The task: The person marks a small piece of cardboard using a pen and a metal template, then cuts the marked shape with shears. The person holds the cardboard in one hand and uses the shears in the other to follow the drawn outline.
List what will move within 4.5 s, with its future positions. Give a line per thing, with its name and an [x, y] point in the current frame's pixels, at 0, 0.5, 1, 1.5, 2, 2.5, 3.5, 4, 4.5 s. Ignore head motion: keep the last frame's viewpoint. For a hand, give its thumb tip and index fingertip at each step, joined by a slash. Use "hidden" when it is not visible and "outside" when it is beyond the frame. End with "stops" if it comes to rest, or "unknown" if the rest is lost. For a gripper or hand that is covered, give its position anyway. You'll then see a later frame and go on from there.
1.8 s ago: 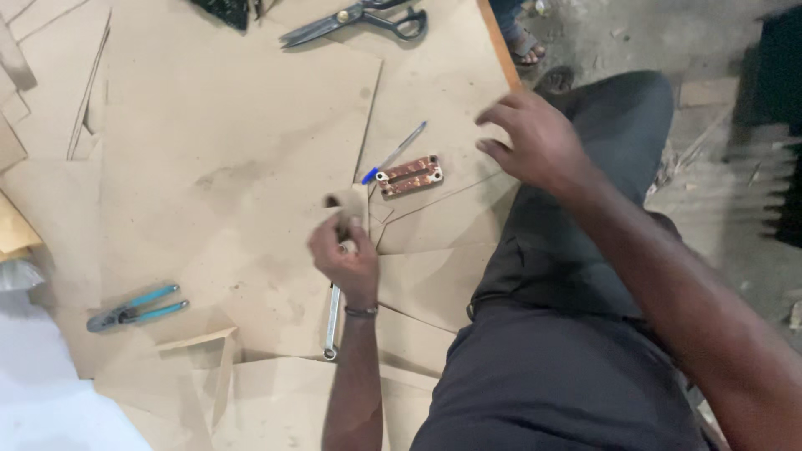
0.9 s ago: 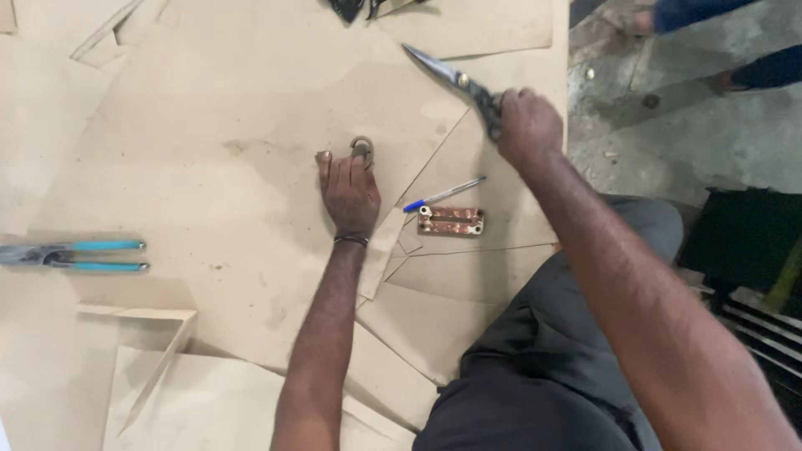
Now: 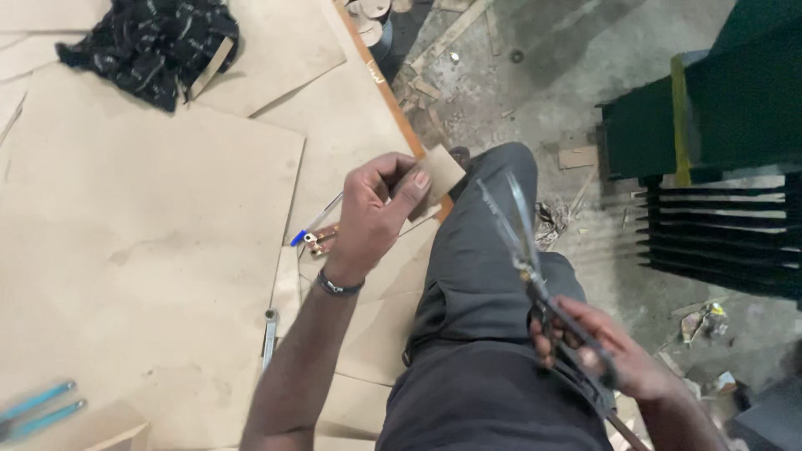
large black-handled metal shears: [533, 278] [522, 311] [513, 293] [516, 303] [513, 300] [465, 280] [428, 234] [352, 169] [371, 185]
curved marked cardboard strip: [434, 178] [441, 191] [463, 230] [467, 249] [474, 246] [427, 252] [301, 217] [229, 218] [229, 218]
left hand: [424, 176]/[429, 178] [435, 184]/[442, 192] [462, 230]/[462, 237] [472, 255]/[472, 250] [474, 256]/[475, 244] [424, 258]/[421, 247] [296, 222]/[295, 221] [272, 243]/[247, 231] [211, 264]/[191, 261]
right hand: [581, 355]/[541, 326] [586, 389]/[525, 352] [562, 386]/[514, 336] [559, 397]/[515, 340] [531, 392]/[523, 342] [494, 358]/[484, 320] [431, 296]/[452, 276] [364, 213]/[366, 195] [546, 333]/[556, 307]

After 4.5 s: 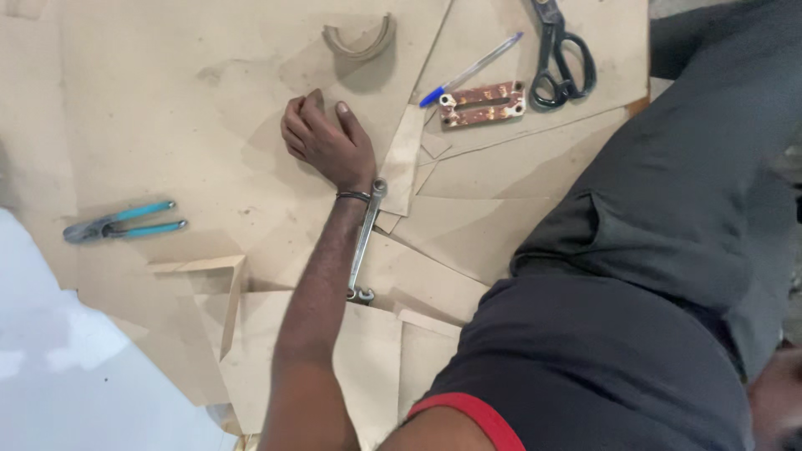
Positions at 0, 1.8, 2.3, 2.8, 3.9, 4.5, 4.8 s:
large black-handled metal shears: [554, 44] [554, 44] [554, 44] [554, 44] [554, 44] [554, 44] [560, 20]
curved marked cardboard strip: [360, 46] hidden hidden hidden [392, 31] [370, 63] [379, 71]
right hand: [726, 287]/[758, 261] [586, 364]/[657, 361] [578, 366]/[647, 359] [723, 406]/[753, 418] [595, 104]/[631, 50] [592, 94]/[623, 58] [582, 102]/[615, 72]

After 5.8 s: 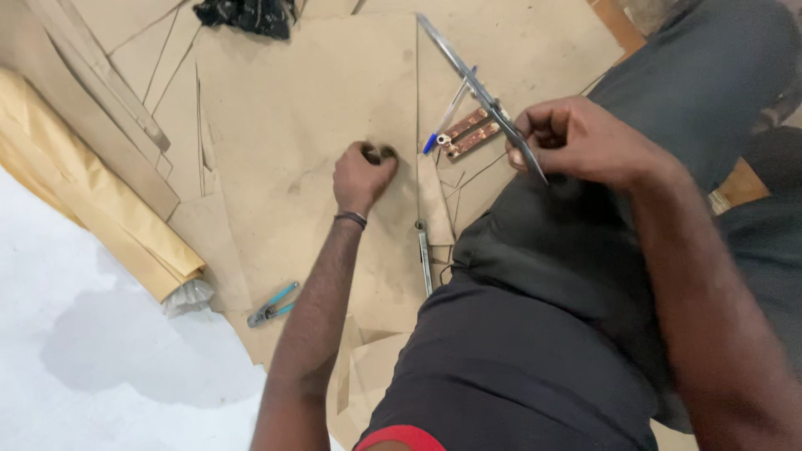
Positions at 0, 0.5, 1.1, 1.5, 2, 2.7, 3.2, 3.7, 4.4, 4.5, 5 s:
large black-handled metal shears: [486, 100] [616, 159] [654, 185] [647, 195] [652, 169] outside outside [733, 245] [772, 268] [777, 264] [793, 261]
curved marked cardboard strip: [381, 155] [392, 160] [366, 180] [350, 177] [523, 216] [706, 198] outside outside outside outside outside
left hand: [391, 155]/[372, 150] [399, 175]/[384, 155] [377, 184]/[355, 179] [355, 173]/[341, 174] [501, 228]/[523, 182] [671, 179]/[672, 210] [777, 115]/[757, 139] [789, 86]/[770, 91] outside outside outside
right hand: [516, 165]/[512, 156] [622, 252]/[619, 216] [635, 285]/[641, 241] [627, 300]/[636, 249] [599, 267]/[618, 227] [697, 247]/[743, 238] [774, 252]/outside [671, 332]/[680, 280] [699, 335]/[720, 294] [704, 340]/[719, 293] [760, 369]/[708, 287]

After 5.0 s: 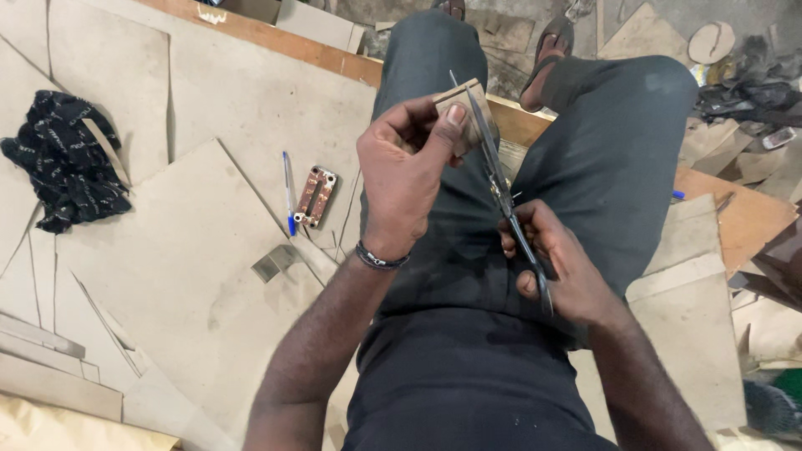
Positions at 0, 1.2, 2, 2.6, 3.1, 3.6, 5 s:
large black-handled metal shears: [501, 190] [501, 194] [503, 189] [509, 201] [508, 202] [516, 201] [513, 195]
curved marked cardboard strip: [465, 113] [465, 111] [468, 117] [480, 133] [476, 137] [490, 134] [484, 109]
left hand: [456, 109]/[455, 103] [470, 123]/[464, 126] [471, 128]/[470, 142] [481, 146]/[481, 153] [478, 150]/[482, 157] [492, 148]/[491, 154] [493, 146]/[474, 143]
right hand: [522, 281]/[505, 228] [509, 265]/[509, 243] [518, 267]/[512, 233] [520, 285]/[515, 234] [501, 278]/[516, 242] [513, 275]/[527, 240] [519, 270]/[514, 230]

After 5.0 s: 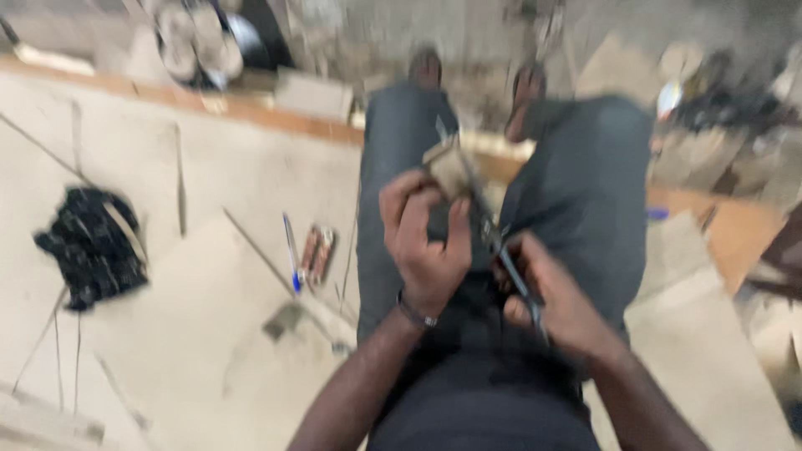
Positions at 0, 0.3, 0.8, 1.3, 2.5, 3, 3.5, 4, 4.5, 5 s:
large black-handled metal shears: [494, 238] [497, 238] [508, 250] [508, 251] [504, 266] [508, 264] [518, 260] [518, 256] [541, 241] [542, 237]
curved marked cardboard strip: [449, 168] [336, 74] [410, 93] [415, 106] [444, 133] [463, 149] [466, 132] [488, 167] [529, 147] [531, 168]
left hand: [462, 199]/[444, 198] [357, 110]/[345, 111] [414, 132]/[403, 109] [419, 142]/[409, 111] [437, 159]/[438, 142] [455, 172]/[459, 154] [443, 162]/[458, 157] [471, 187]/[523, 200] [518, 165]/[508, 168] [522, 187]/[505, 190]
right hand: [506, 311]/[502, 270] [532, 320]/[501, 274] [570, 352]/[513, 286] [554, 359]/[516, 289] [511, 358]/[522, 292] [520, 351]/[515, 294] [560, 361]/[511, 296] [547, 350]/[517, 290] [543, 325]/[536, 287] [543, 314]/[537, 283]

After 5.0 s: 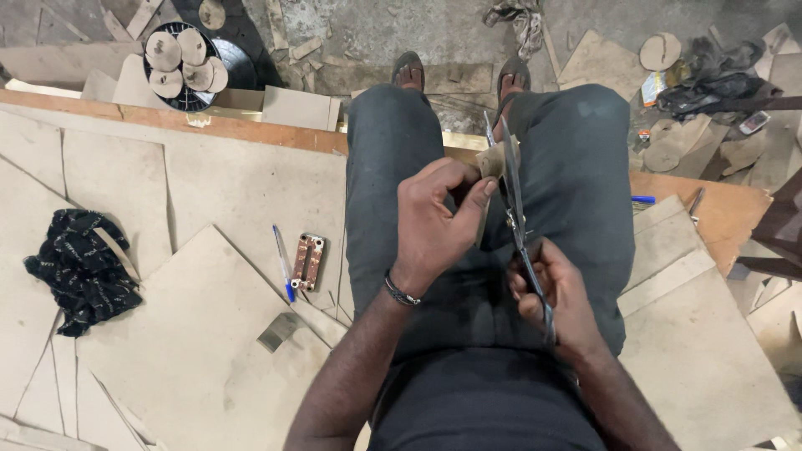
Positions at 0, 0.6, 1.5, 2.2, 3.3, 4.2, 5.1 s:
curved marked cardboard strip: [496, 159] [498, 161] [493, 159] [510, 166] [510, 174] [519, 173] [486, 160]
left hand: [489, 178]/[475, 182] [495, 173]/[479, 186] [491, 170]/[479, 185] [507, 180]/[487, 198] [506, 185]/[483, 202] [509, 185]/[493, 194] [476, 177]/[474, 176]
right hand: [519, 299]/[517, 271] [518, 310]/[518, 272] [510, 304]/[523, 279] [509, 304]/[529, 283] [521, 309]/[527, 278] [526, 310]/[534, 285] [499, 297]/[503, 277]

